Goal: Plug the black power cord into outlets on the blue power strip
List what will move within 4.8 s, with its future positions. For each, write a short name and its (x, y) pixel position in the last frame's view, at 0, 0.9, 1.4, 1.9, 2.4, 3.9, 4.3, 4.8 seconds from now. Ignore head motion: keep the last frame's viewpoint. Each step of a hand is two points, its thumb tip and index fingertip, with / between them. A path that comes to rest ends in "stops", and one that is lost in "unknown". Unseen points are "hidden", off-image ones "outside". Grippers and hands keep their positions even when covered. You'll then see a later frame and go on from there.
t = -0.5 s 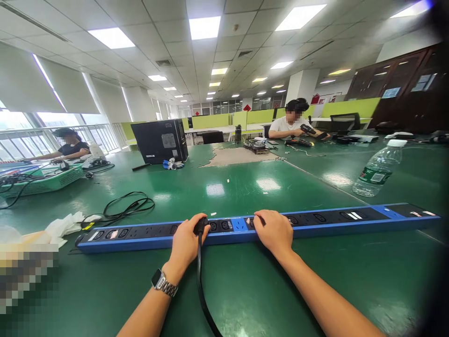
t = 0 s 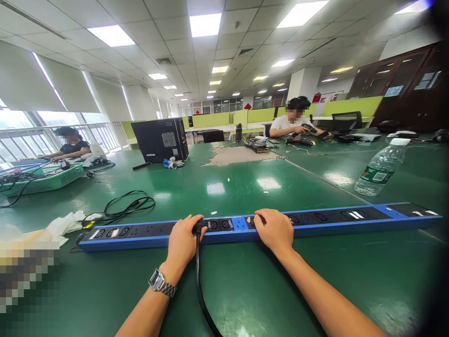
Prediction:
black power cord with plug: (197, 267) (239, 262) (244, 264) (253, 267) (240, 265) (236, 264) (235, 263) (231, 265)
left hand: (204, 227)/(204, 218) (247, 220)/(246, 212) (252, 225)/(252, 216) (255, 226)/(255, 216) (252, 225)/(252, 214) (240, 223)/(241, 212) (243, 223)/(243, 213) (237, 220)/(235, 211)

